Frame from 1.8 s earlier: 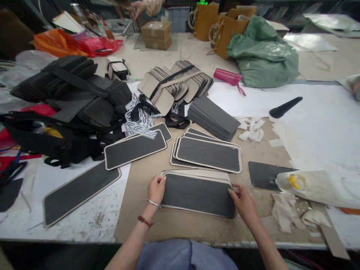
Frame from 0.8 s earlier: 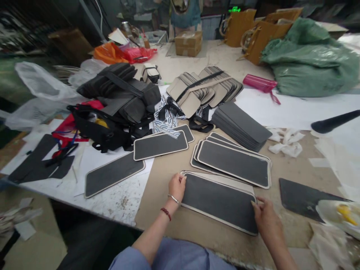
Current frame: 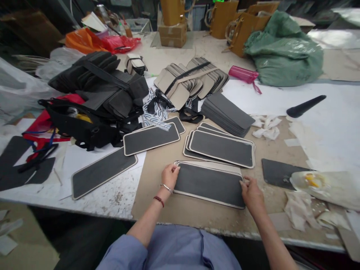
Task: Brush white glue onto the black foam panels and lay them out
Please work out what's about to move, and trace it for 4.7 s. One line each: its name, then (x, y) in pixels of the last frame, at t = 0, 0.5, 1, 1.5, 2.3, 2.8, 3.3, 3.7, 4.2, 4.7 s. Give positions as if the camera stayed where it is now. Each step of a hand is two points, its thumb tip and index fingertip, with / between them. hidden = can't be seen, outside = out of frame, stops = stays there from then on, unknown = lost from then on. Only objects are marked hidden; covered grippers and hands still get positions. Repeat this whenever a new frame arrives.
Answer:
black foam panel on beige backing: (209, 184) (208, 184) (210, 185) (213, 186) (210, 186) (201, 177) (193, 170) (208, 183) (208, 183) (204, 182)
left hand: (178, 168)/(178, 170) (178, 168)/(178, 172) (176, 169)/(176, 170) (203, 191)/(202, 175) (200, 193)/(202, 177) unknown
right hand: (242, 182)/(244, 178) (242, 183)/(243, 179) (242, 183)/(243, 179) (241, 182)/(243, 179) (233, 181)/(236, 174) unknown

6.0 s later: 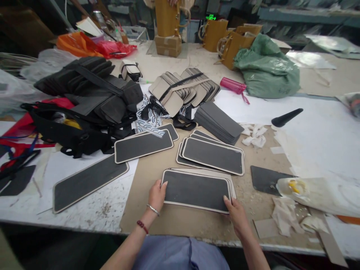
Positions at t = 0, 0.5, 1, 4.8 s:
black foam panel on beige backing: (196, 191) (195, 191) (192, 190) (217, 159)

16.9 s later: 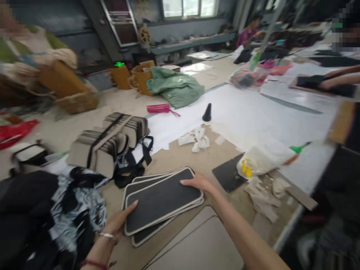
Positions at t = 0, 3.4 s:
left hand: (139, 204)/(138, 206) outside

